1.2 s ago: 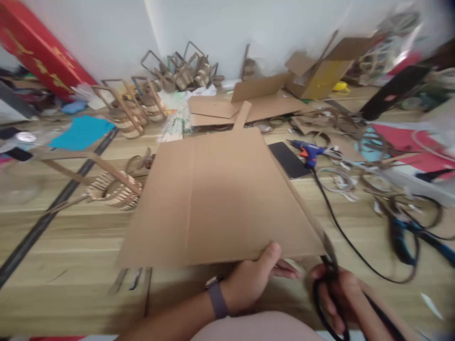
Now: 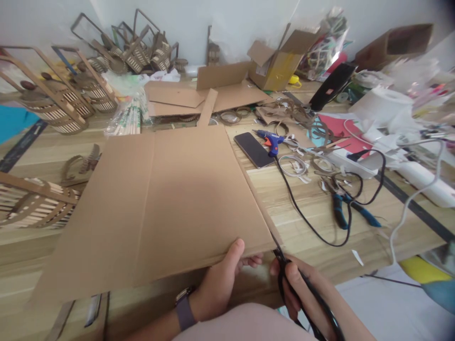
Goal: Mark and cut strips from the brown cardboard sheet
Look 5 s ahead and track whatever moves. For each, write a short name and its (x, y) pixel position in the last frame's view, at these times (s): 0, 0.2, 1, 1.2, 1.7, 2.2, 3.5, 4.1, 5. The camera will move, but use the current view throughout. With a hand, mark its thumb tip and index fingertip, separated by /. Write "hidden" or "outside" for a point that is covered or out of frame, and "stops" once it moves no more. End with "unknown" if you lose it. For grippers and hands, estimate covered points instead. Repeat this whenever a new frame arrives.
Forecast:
large brown cardboard sheet: (171, 204) (171, 203) (164, 204) (165, 205) (167, 206) (167, 203) (163, 206) (159, 210) (156, 214)
black-handled scissors: (286, 270) (284, 270) (297, 253) (291, 243) (273, 220) (273, 225) (269, 221) (266, 216) (264, 210)
left hand: (244, 237)/(258, 258) (242, 236)/(256, 257) (244, 237)/(259, 247) (245, 237)/(259, 245) (244, 238)/(258, 240) (242, 237)/(258, 242) (242, 236)/(259, 243) (241, 238)/(257, 248) (243, 238)/(258, 250)
right hand: (283, 259)/(272, 277) (286, 264)/(268, 274) (302, 232)/(277, 233) (290, 220)/(275, 242) (268, 198)/(268, 223) (268, 201)/(262, 222) (256, 207)/(253, 202) (255, 199)/(252, 197) (249, 196)/(249, 193)

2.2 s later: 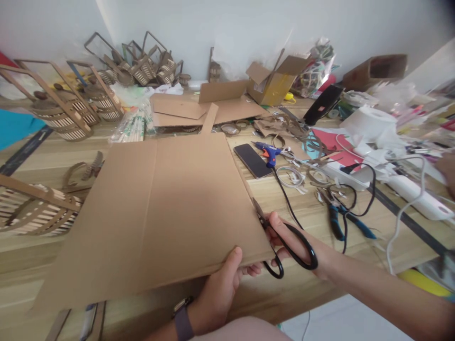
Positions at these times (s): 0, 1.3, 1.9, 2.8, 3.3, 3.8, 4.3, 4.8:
large brown cardboard sheet: (169, 211) (166, 214) (161, 219) (158, 223) stops
black-handled scissors: (273, 235) (269, 231) (266, 226) (264, 220) (263, 220) (262, 216) (260, 216) (259, 209)
left hand: (243, 248)/(259, 253) (243, 246)/(260, 254) (243, 248)/(258, 259) (244, 249)/(258, 261) stops
right hand: (268, 211)/(262, 233) (256, 217)/(253, 212) (255, 209)/(252, 207) (249, 206)/(249, 203) (249, 207)/(249, 203) (252, 198)/(247, 207) (244, 204)/(243, 203) (245, 193)/(244, 201)

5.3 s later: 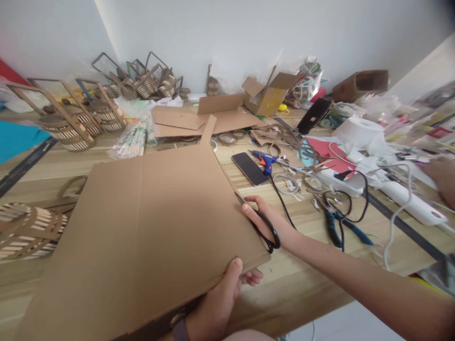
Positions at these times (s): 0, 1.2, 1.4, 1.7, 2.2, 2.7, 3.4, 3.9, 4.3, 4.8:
black-handled scissors: (255, 218) (250, 206) (249, 207) (248, 207) (247, 203) (246, 201) (244, 198) (242, 194) (242, 195) (241, 190)
narrow brown cardboard strip: hidden hidden hidden hidden (261, 235) (261, 233) (261, 233) (260, 228) (260, 229) (262, 222)
left hand: (243, 257)/(257, 271) (242, 254)/(258, 274) (242, 255)/(259, 278) (241, 255)/(259, 279) (240, 257)/(258, 281) (242, 257)/(258, 282) (240, 257)/(260, 287) (241, 257)/(262, 286) (240, 258)/(261, 288) (239, 259)/(261, 290)
right hand: (240, 203)/(242, 202) (234, 191)/(238, 194) (232, 192)/(235, 194) (232, 195)/(235, 194) (230, 191)/(234, 191) (230, 187)/(236, 187) (227, 187)/(230, 189) (227, 180)/(233, 184) (225, 185)/(230, 185) (225, 177)/(231, 178)

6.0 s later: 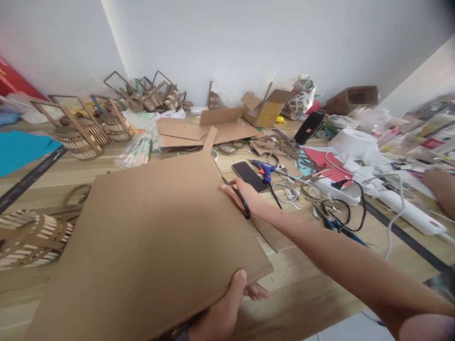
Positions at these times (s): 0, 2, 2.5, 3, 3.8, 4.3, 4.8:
black-handled scissors: (238, 196) (235, 191) (235, 186) stops
narrow brown cardboard strip: (262, 227) (262, 222) (262, 218) (262, 218) (261, 216) (261, 216) (265, 213)
left hand: (242, 265)/(264, 300) (242, 268)/(264, 305) (242, 269)/(258, 308) (242, 270)/(260, 311) (243, 271)/(258, 309) (240, 271)/(258, 310) (241, 273)/(259, 315)
right hand: (222, 186)/(229, 185) (221, 180)/(226, 182) (220, 174)/(226, 181) (215, 178)/(226, 186) (219, 176)/(224, 183) stops

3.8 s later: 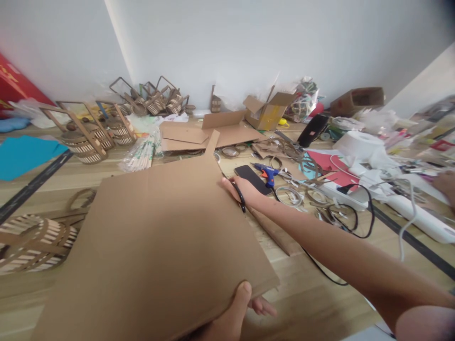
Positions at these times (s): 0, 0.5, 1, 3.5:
black-handled scissors: (237, 190) (235, 187) (237, 188) (235, 179)
left hand: (246, 280)/(262, 320) (243, 279)/(262, 321) (244, 281)/(263, 326) (255, 285)/(260, 332)
right hand: (221, 180)/(226, 187) (221, 180)/(226, 183) (221, 179)/(228, 182) (221, 166)/(229, 169)

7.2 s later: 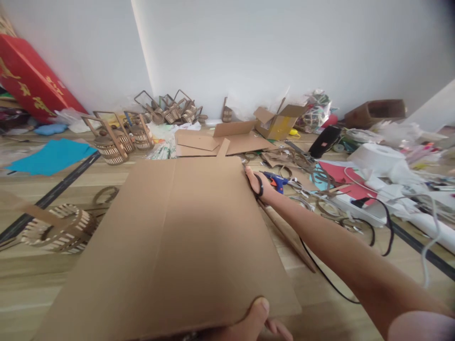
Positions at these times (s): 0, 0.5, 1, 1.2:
large brown cardboard sheet: (181, 242) (184, 209) (187, 183) (183, 180)
black-handled scissors: (254, 181) (275, 182) (276, 221) (271, 233)
narrow brown cardboard strip: (281, 225) (292, 305) stops
right hand: (244, 165)/(244, 182) (284, 161)/(262, 177) (281, 200)/(257, 208) (274, 209)/(253, 216)

